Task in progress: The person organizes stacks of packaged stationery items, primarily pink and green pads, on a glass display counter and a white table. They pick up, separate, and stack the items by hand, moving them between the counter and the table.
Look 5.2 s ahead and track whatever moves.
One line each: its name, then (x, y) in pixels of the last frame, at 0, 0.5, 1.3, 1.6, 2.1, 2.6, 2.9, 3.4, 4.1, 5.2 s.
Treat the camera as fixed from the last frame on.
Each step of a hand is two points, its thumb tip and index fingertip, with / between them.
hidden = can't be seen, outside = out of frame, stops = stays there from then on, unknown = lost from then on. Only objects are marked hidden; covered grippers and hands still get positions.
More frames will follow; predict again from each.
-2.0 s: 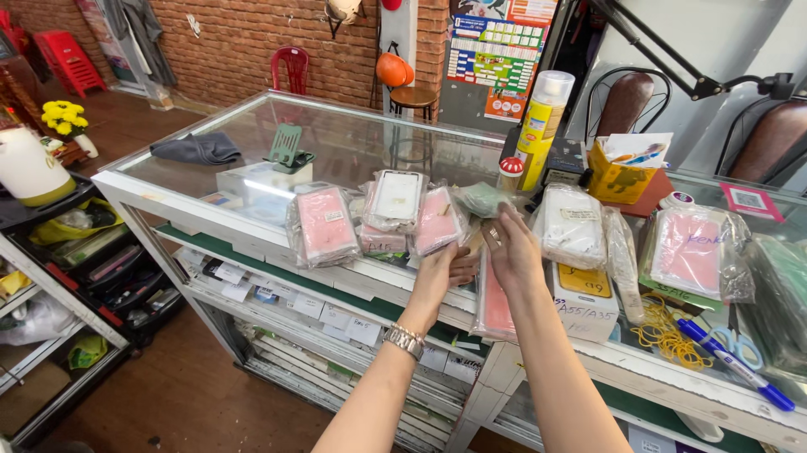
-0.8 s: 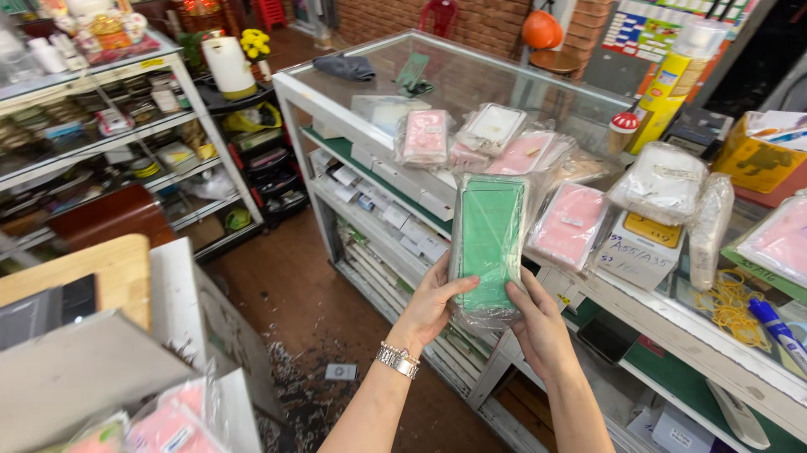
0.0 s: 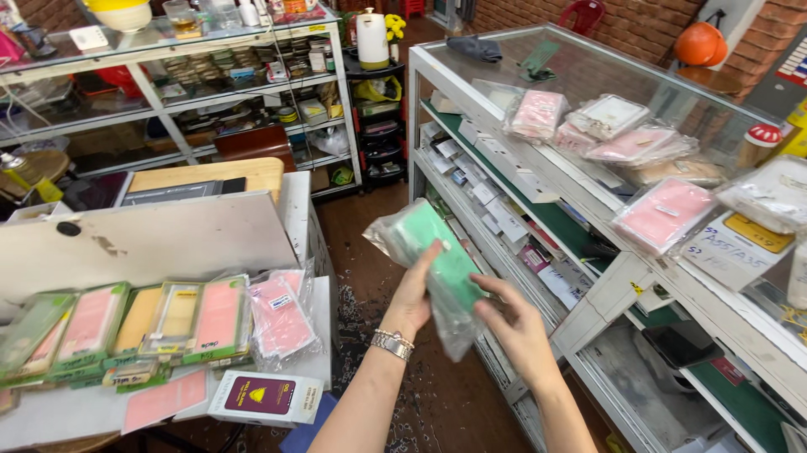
clear plastic bag of green pads: (435, 268) (379, 297) (289, 317) (261, 334) (267, 327) (307, 299) (312, 301) (292, 305) stops
left hand: (436, 243)/(449, 238) (341, 252)/(414, 256) (249, 272)/(303, 284) (251, 299)/(298, 308) (256, 293)/(302, 307) (290, 298)/(314, 293) (297, 296)/(310, 289) (282, 293)/(293, 287) (282, 290)/(299, 292) (285, 292)/(303, 291)
right hand: (478, 308)/(474, 280) (433, 302)/(427, 291) (313, 330)/(318, 315) (238, 376)/(248, 334) (282, 327)/(290, 319) (353, 299)/(367, 291) (339, 333)/(359, 310) (313, 358)/(323, 340) (291, 362)/(306, 354) (277, 364)/(290, 364)

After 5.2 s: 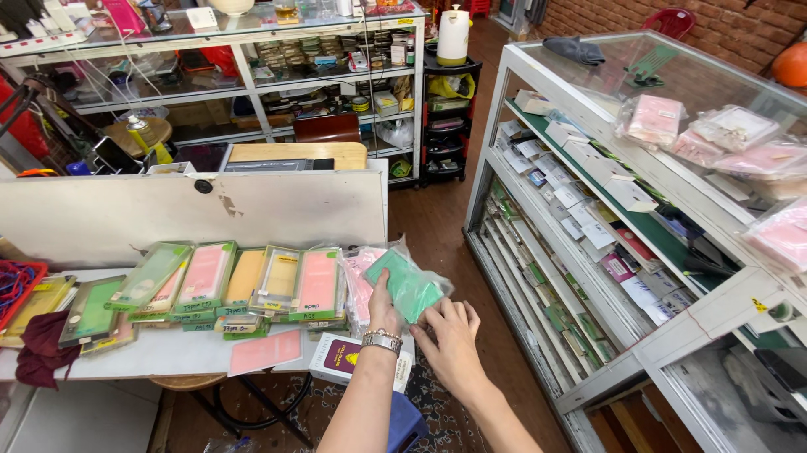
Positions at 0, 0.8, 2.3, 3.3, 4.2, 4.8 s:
clear plastic bag of green pads: (407, 283) (406, 277) (405, 284) (396, 285) (377, 288) (390, 296)
green pad in clear sleeve: hidden hidden hidden (410, 300) (470, 281) (462, 275)
left hand: (385, 268)/(398, 269) (381, 258)/(399, 260) (376, 268)/(414, 271) (358, 266)/(382, 255) (332, 283)/(356, 263) (362, 277)/(398, 273)
right hand: (412, 330)/(423, 331) (435, 308)/(442, 309) (421, 328)/(428, 316) (421, 310)/(419, 307) (468, 310)/(463, 299) (474, 306)/(471, 290)

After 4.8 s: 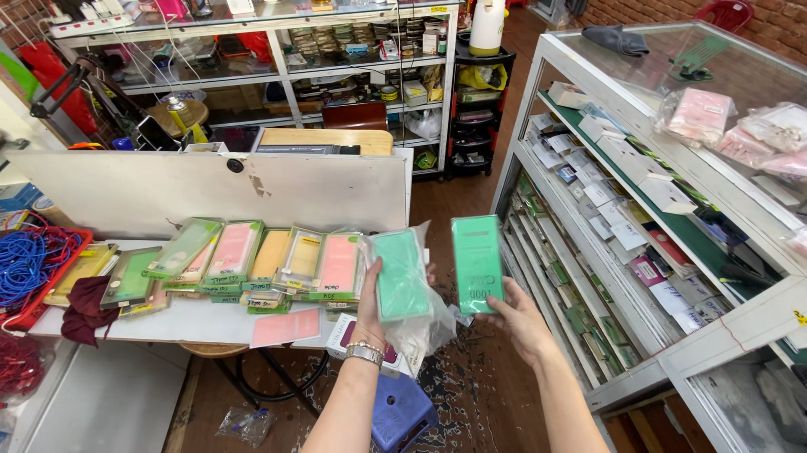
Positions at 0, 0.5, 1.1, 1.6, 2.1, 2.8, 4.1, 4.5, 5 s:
clear plastic bag of green pads: (403, 279) (420, 272) (420, 267) (412, 257) (391, 242) (358, 248) (401, 253) (388, 243) (386, 244)
green pad in clear sleeve: (478, 264) (451, 252) (448, 247) (431, 234) (414, 222) (382, 225) hidden hidden hidden
green pad in clear sleeve: hidden hidden hidden hidden (408, 270) (478, 269) (420, 228) hidden hidden
left hand: (377, 259)/(413, 258) (392, 252)/(423, 249) (381, 251)/(418, 243) (374, 237)/(406, 235) (349, 226)/(384, 223) (320, 226)/(355, 221) (366, 232)/(394, 230) (350, 228)/(378, 222) (349, 232)/(375, 229)
right hand: (488, 295)/(486, 279) (493, 286)/(487, 282) (459, 301)/(450, 297) (446, 294)/(437, 290) (436, 283)/(427, 283) (496, 289)/(499, 282) (468, 244)/(466, 246) (430, 275)/(426, 275) (428, 264)/(429, 266)

